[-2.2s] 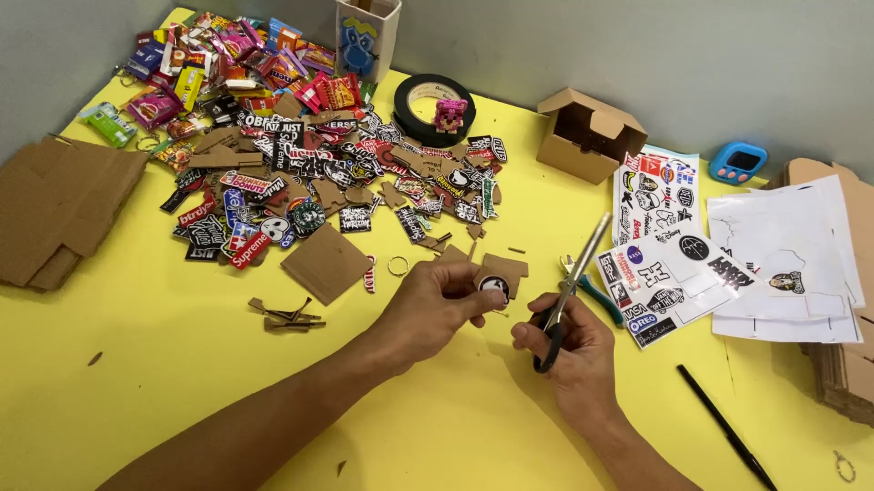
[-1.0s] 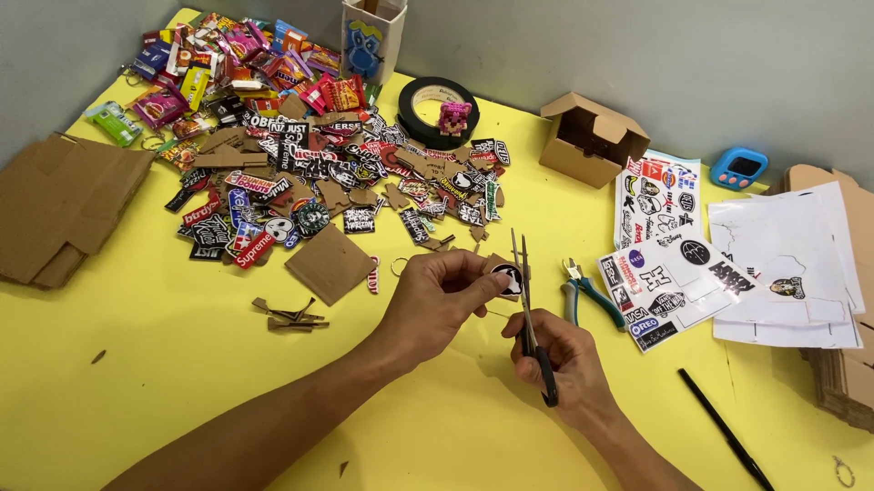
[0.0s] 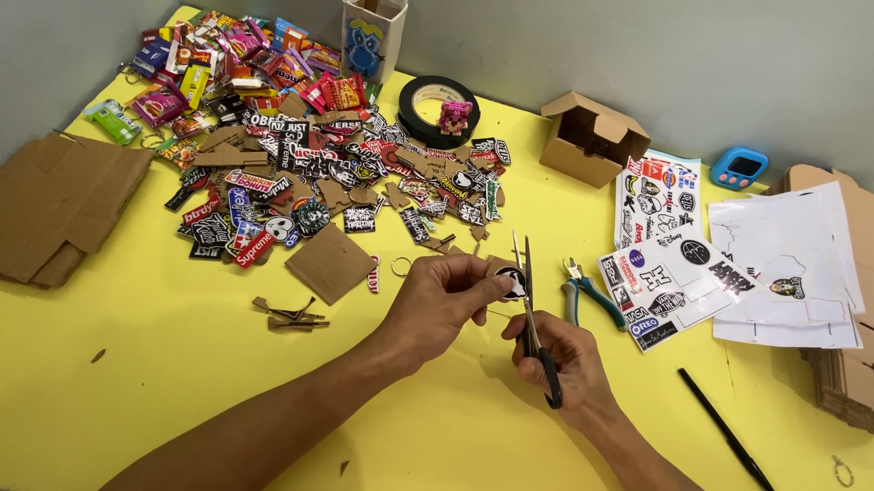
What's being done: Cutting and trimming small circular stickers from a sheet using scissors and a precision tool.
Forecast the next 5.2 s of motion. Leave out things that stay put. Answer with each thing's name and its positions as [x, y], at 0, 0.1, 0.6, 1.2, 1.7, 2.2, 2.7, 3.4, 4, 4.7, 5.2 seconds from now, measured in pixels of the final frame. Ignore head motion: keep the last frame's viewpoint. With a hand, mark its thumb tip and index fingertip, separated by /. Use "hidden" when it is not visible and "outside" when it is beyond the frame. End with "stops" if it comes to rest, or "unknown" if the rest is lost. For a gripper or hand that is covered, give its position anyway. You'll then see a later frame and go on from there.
left hand: [510, 279]/[506, 293] [511, 281]/[503, 294] [512, 280]/[500, 293] [510, 278]/[500, 292] [509, 281]/[505, 294] [506, 281]/[507, 288] [508, 286]/[478, 306] [511, 285]/[504, 298] [511, 290]/[508, 306] [510, 291]/[504, 305] [511, 286]/[500, 306]
right hand: [522, 364]/[509, 341] [522, 362]/[509, 342] [519, 358]/[512, 343] [509, 351]/[512, 345] [516, 364]/[512, 351] stops

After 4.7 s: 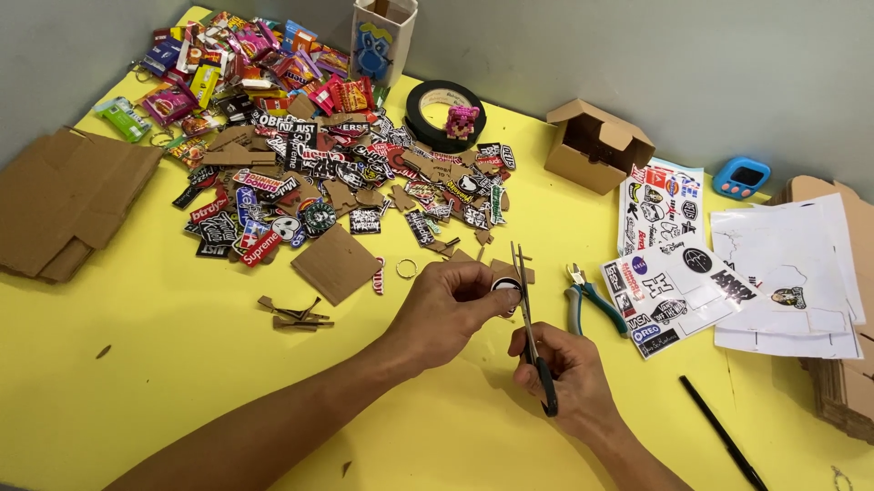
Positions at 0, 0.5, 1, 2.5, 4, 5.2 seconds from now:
left hand: [514, 295]/[508, 309] [515, 290]/[504, 310] [512, 288]/[502, 313] [515, 293]/[504, 315] [514, 302]/[493, 321] [516, 292]/[510, 311]
right hand: [509, 363]/[517, 361] [516, 366]/[514, 360] [510, 363]/[515, 362] [516, 367]/[515, 360] [521, 378]/[513, 366] [524, 376]/[514, 362]

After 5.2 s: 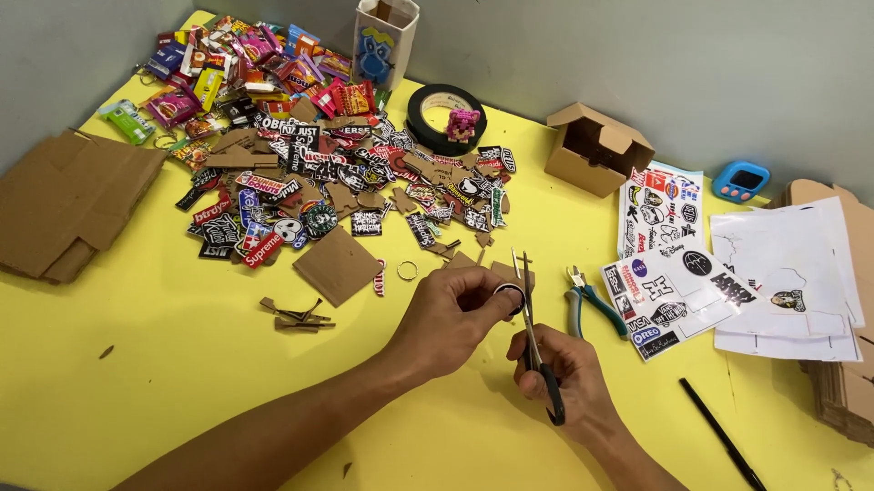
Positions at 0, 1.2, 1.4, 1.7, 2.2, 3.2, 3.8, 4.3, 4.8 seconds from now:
left hand: [516, 293]/[509, 313] [513, 299]/[497, 318] [512, 300]/[498, 318] [512, 300]/[496, 316] [511, 305]/[486, 320] [508, 305]/[489, 322] [522, 298]/[515, 311] [517, 294]/[507, 314] [511, 284]/[518, 292]
right hand: [524, 378]/[514, 363] [516, 374]/[516, 365] [515, 376]/[515, 367] [511, 372]/[516, 370] [519, 379]/[514, 369] [510, 374]/[514, 370] [518, 366]/[517, 362] [506, 368]/[518, 363] [530, 376]/[512, 358]

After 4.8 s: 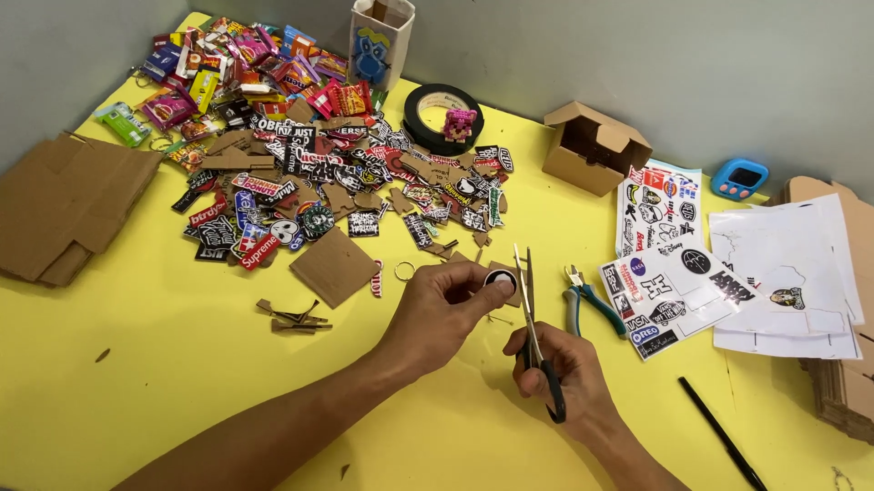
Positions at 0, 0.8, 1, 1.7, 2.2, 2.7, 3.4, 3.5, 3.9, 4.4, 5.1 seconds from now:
round black-and-white sticker on cardboard: [500, 284] [508, 296] [508, 297] [505, 297] [505, 300] [501, 304] [501, 303] [500, 306] [498, 308] [498, 307] [504, 299]
left hand: [508, 283]/[515, 291] [515, 296]/[509, 316] [516, 297]/[506, 318] [515, 295]/[507, 316] [513, 302]/[500, 322] [513, 304]/[483, 326] [512, 306]/[494, 323] [510, 309]/[491, 325] [507, 314]/[490, 325] [507, 313]/[486, 325] [511, 295]/[497, 312]
right hand: [527, 376]/[510, 358] [526, 377]/[509, 360] [524, 376]/[510, 362] [514, 369]/[515, 364] [511, 368]/[514, 366] [521, 379]/[513, 367] [511, 374]/[514, 368] [519, 380]/[512, 369] [522, 383]/[513, 373] [509, 379]/[514, 372] [514, 374]/[514, 367]

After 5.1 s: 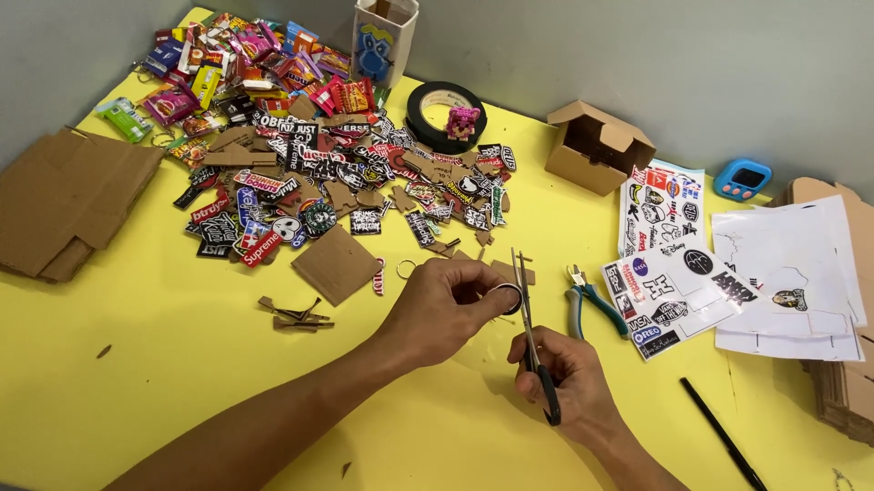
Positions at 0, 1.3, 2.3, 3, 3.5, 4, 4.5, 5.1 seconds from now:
black-handled scissors: [530, 337] [527, 339] [524, 338] [555, 329] [601, 317] [557, 279] stops
round black-and-white sticker on cardboard: [507, 299] [502, 303] [497, 301] [488, 274] [455, 239] [463, 242] [478, 248] [496, 283]
left hand: [514, 294]/[499, 312] [510, 299]/[491, 317] [504, 298]/[488, 316] [490, 267]/[490, 277] [456, 240]/[457, 237] [459, 244]/[463, 233] [471, 250]/[473, 241] [491, 290]/[494, 281]
right hand: [515, 373]/[516, 366] [515, 377]/[515, 371] [504, 375]/[515, 373] [549, 358]/[514, 343] [556, 337]/[578, 302] [547, 308]/[563, 288] [549, 291]/[547, 278] [510, 302]/[505, 308]

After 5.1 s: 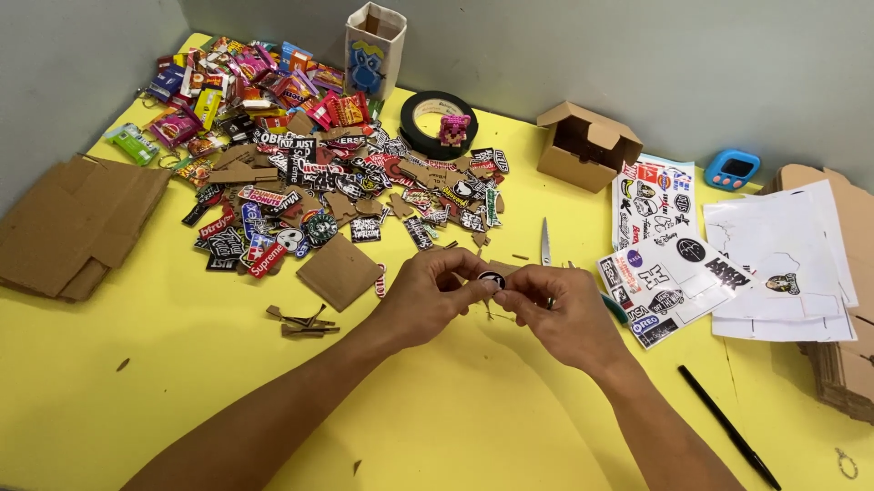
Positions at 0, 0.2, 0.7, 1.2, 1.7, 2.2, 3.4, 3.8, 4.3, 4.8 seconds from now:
round black-and-white sticker on cardboard: [492, 282] [480, 269] [473, 260] [473, 274] [443, 270] [468, 337] stops
thin metal needle: [504, 316] [503, 316] [522, 311] [511, 300] [529, 286] [522, 306] [492, 324] [492, 324] [487, 332] [483, 334]
left hand: [487, 288]/[490, 281] [480, 274]/[479, 267] [468, 262]/[469, 255] [474, 270]/[479, 270] [450, 258]/[448, 269] [481, 337]/[474, 329] [451, 348]/[477, 322] [471, 352]/[470, 332] [471, 352]/[472, 336] [473, 351]/[475, 337]
right hand: [505, 300]/[501, 305] [516, 310]/[518, 300] [527, 311]/[530, 313] [528, 305]/[517, 302] [537, 296]/[533, 291] [522, 317]/[526, 300] [495, 332]/[502, 333] [495, 333]/[502, 336] [491, 337]/[496, 340] [491, 335]/[496, 339]

